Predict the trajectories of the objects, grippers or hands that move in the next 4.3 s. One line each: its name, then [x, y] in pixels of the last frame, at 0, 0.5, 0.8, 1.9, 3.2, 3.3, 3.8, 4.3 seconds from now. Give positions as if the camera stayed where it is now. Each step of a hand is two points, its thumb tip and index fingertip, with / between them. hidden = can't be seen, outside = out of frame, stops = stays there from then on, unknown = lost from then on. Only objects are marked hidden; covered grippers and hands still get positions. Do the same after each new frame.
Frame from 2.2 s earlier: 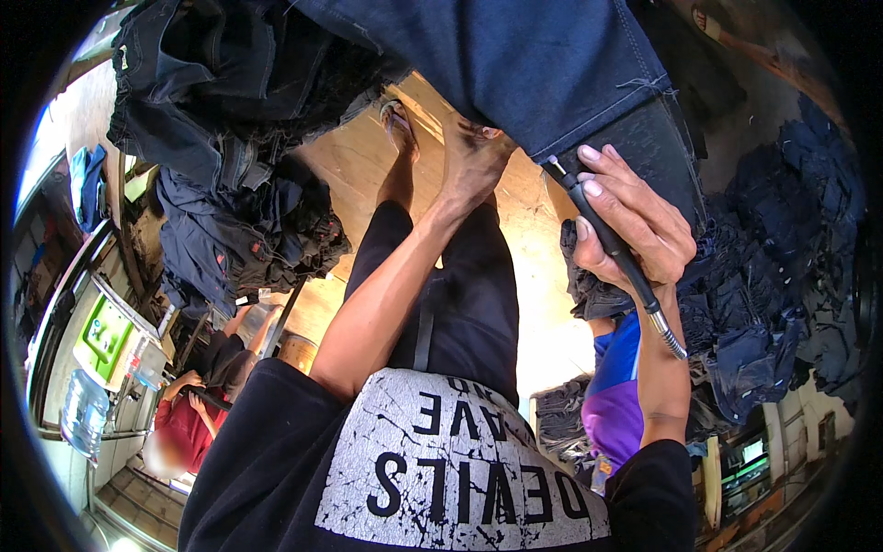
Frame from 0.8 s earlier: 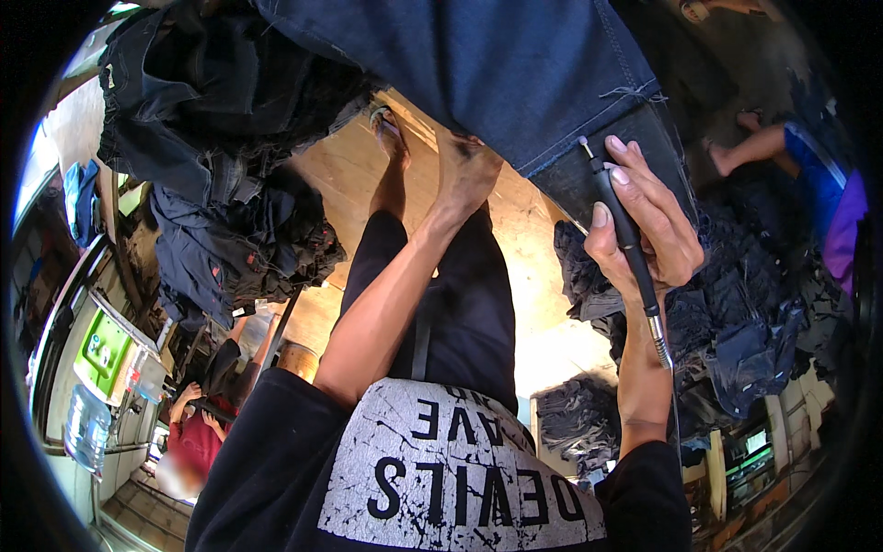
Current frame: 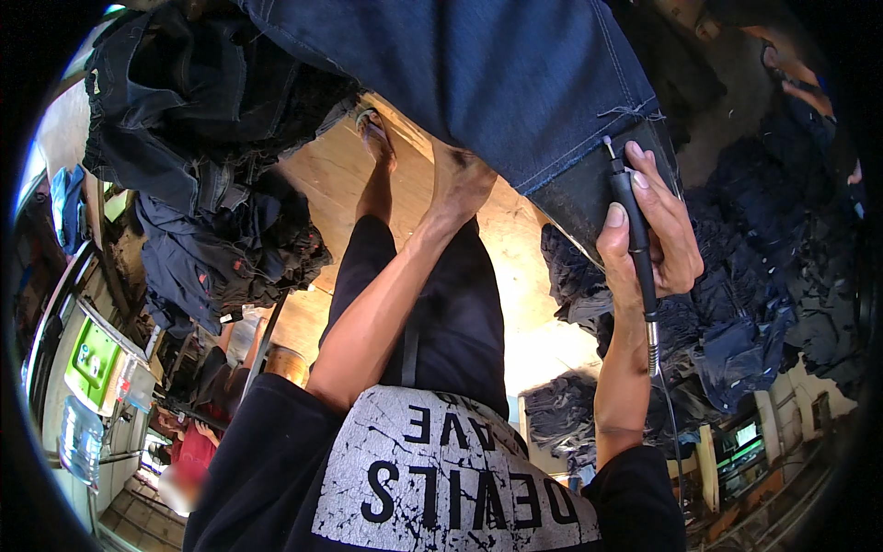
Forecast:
black corded rotary tool: [636, 235] [651, 239] [690, 243] [574, 368] [624, 297] [636, 315] [609, 313] [597, 171]
dark denim shorts: [490, 76] [469, 53] [440, 5] [158, 101] stops
dark denim shorts with white Dior label: hidden hidden hidden [637, 337] [660, 289] [672, 302] [677, 285] [513, 40]
left hand: [502, 137]/[498, 133] [502, 154]/[476, 115] [300, 24]/outside [509, 345]/[513, 322] [271, 149]/[252, 111] [464, 242]/[501, 213] [646, 101]/[676, 125] [399, 41]/outside
right hand: [615, 203]/[632, 171] [657, 205]/[681, 172] [712, 189]/[706, 152] [585, 343]/[597, 344] [633, 279]/[649, 288] [641, 299]/[658, 306] [606, 284]/[652, 287] [556, 91]/[604, 79]

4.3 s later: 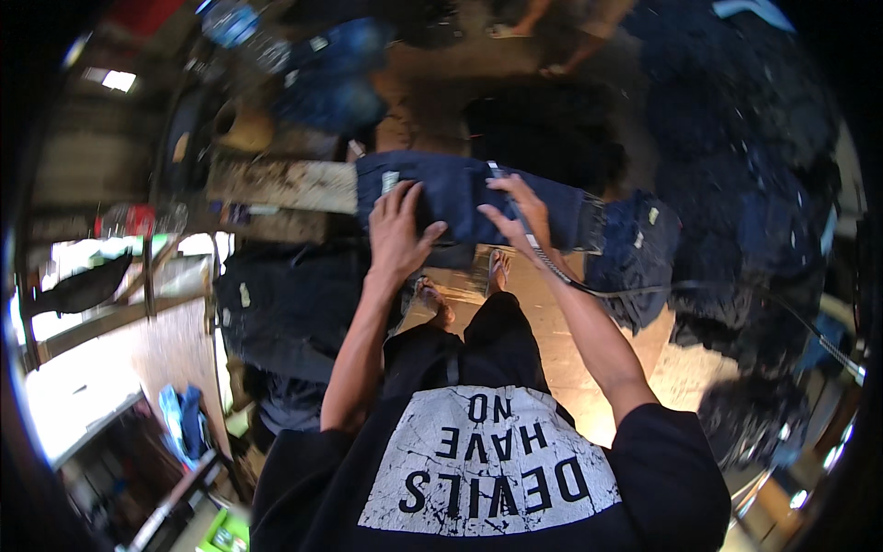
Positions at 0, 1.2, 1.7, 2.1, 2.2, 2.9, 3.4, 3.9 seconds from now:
black corded rotary tool: [520, 217] [462, 214] [463, 211] [463, 210] [463, 209] [462, 206] stops
dark denim shorts with white Dior label: [462, 200] [427, 184] stops
left hand: [431, 223]/[419, 184] [420, 214]/[382, 188] [419, 214]/[380, 188] [417, 214]/[382, 189] [417, 213]/[382, 188] [418, 215]/[382, 190] [419, 217]/[385, 191] [421, 219]/[390, 190]
right hand: [486, 205]/[495, 188] [439, 214]/[430, 199] [442, 213]/[430, 197] [443, 211]/[433, 195] [443, 211]/[433, 194] [445, 207]/[435, 190] [447, 201]/[436, 184] [448, 200]/[439, 182]

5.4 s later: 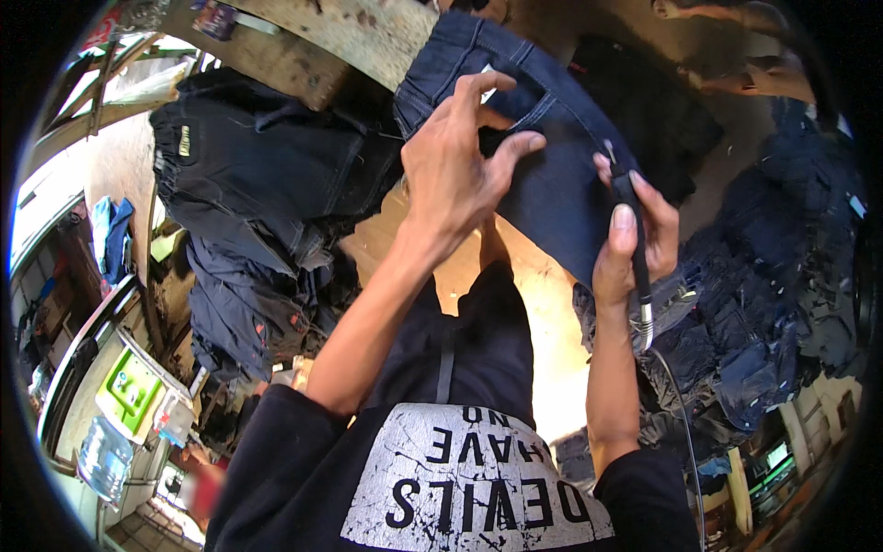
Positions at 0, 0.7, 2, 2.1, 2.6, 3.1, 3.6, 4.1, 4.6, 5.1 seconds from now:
black corded rotary tool: [633, 228] [672, 213] [621, 320] [619, 322] [620, 318] [624, 316] [629, 314] [632, 311] [634, 311] [639, 316]
dark denim shorts with white Dior label: [545, 152] [524, 157] [529, 187] [526, 189] [528, 193] [526, 192] [525, 189] [520, 185] stops
left hand: [545, 140]/[506, 72] [567, 239]/[495, 198] [550, 260]/[548, 247] [551, 260]/[548, 248] [552, 260]/[548, 246] [550, 259]/[547, 244] [551, 255]/[548, 239] [549, 247]/[542, 236] [529, 240]/[539, 236] [557, 229]/[531, 192]
right hand: [612, 208]/[622, 180] [653, 179]/[656, 157] [605, 301]/[604, 285] [602, 303]/[601, 286] [605, 301]/[604, 282] [609, 295]/[611, 279] [613, 293]/[616, 274] [618, 291]/[622, 272] [624, 292]/[624, 270] [629, 300]/[630, 278]

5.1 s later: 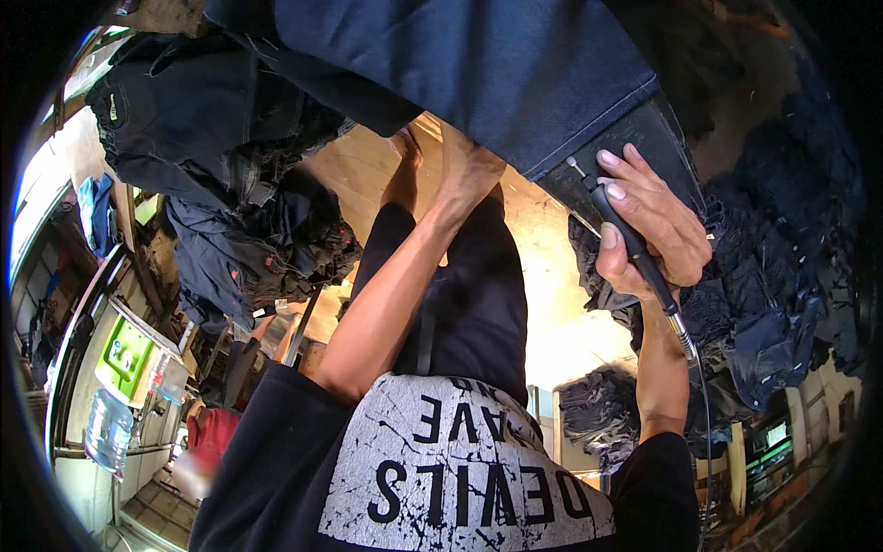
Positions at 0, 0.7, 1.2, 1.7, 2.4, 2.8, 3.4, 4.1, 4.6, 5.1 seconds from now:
black corded rotary tool: [632, 244] [617, 247] [625, 242] [628, 241] [641, 243] [647, 227] [651, 221] [732, 219] [697, 153] [707, 184]
dark denim shorts with white Dior label: [455, 62] [456, 64] [454, 65] [455, 63] [454, 70] [456, 65] [453, 66] [426, 6] outside outside
left hand: [517, 124]/[475, 78] [526, 137]/[478, 73] [522, 138]/[482, 78] [529, 133]/[493, 75] [530, 133]/[500, 79] [531, 130]/[505, 79] [532, 128]/[511, 81] [452, 139]/[441, 96] outside [227, 31]/[226, 19]
right hand: [616, 217]/[615, 180] [593, 218]/[589, 186] [602, 216]/[601, 182] [605, 214]/[604, 180] [620, 214]/[622, 177] [627, 201]/[634, 161] [634, 198]/[641, 155] [754, 179]/[734, 142] [646, 63]/[672, 48] [689, 134]/[702, 123]

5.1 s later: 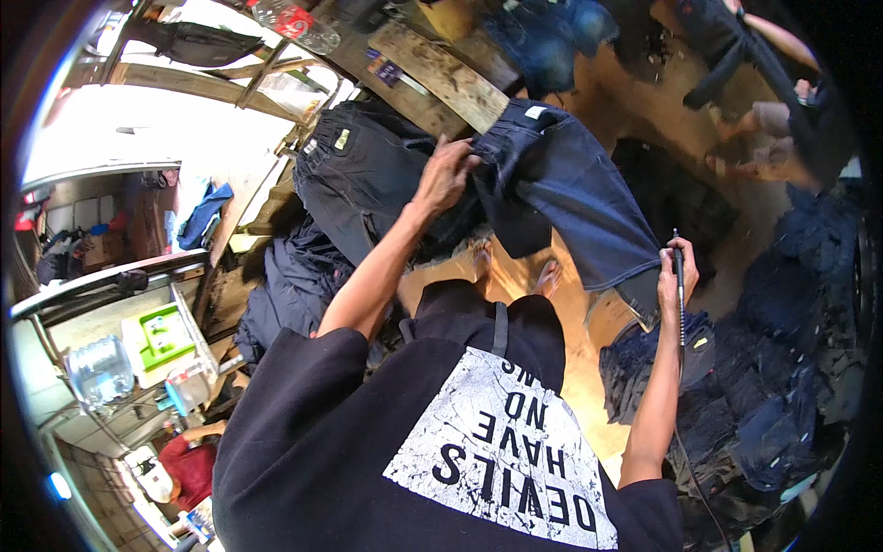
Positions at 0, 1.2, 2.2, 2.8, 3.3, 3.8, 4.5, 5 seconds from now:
black corded rotary tool: [677, 276] [611, 229] [563, 230] [566, 228] [567, 223] [569, 218] [570, 212] [573, 212]
dark denim shorts with white Dior label: [566, 186] [563, 179] [554, 175] [558, 176] [557, 176] [555, 173] [555, 168] [555, 165]
left hand: [473, 158]/[473, 151] [548, 204]/[531, 177] [530, 207]/[516, 170] [531, 212]/[508, 170] [531, 214]/[507, 170] [534, 213]/[505, 173] stops
right hand: [666, 252]/[672, 245] [596, 212]/[598, 196] [551, 220]/[548, 204] [551, 220]/[550, 201] [555, 216]/[552, 197] [557, 212]/[555, 192] [559, 208]/[561, 188] [561, 208]/[565, 187]

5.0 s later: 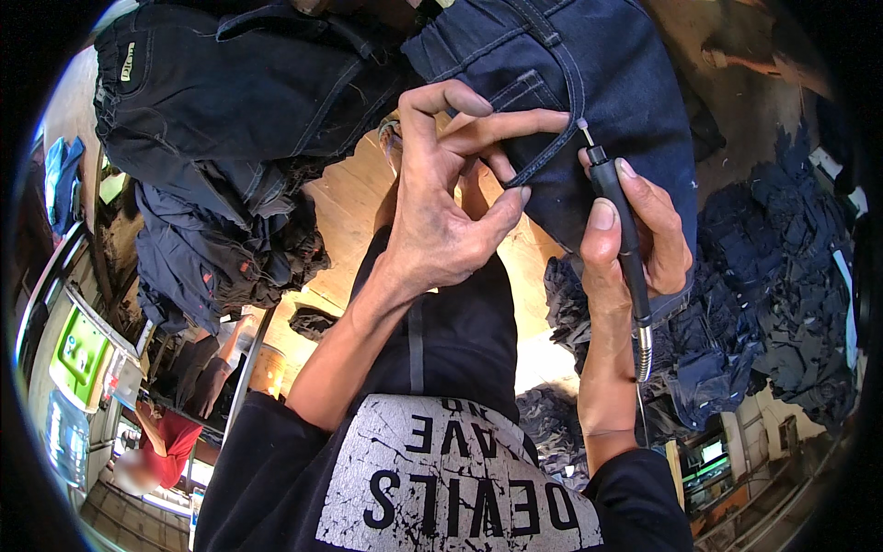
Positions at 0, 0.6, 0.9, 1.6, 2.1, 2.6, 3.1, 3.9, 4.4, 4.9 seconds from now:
black corded rotary tool: [624, 232] [627, 223] [620, 236] [637, 290] [669, 310] [638, 343] [638, 343] [639, 340] [644, 337] [648, 334]
dark denim shorts with white Dior label: [614, 103] [609, 103] [613, 111] [619, 142] [602, 155] [605, 208] [597, 209] [595, 210] [590, 205] [583, 198]
right hand: [595, 200]/[621, 163] [603, 187]/[626, 151] [590, 197]/[619, 164] [615, 240]/[642, 229] [658, 270]/[674, 254] [628, 320]/[640, 309] [626, 324]/[637, 307] [629, 320]/[640, 303] [637, 313]/[649, 300] [640, 311]/[654, 297]

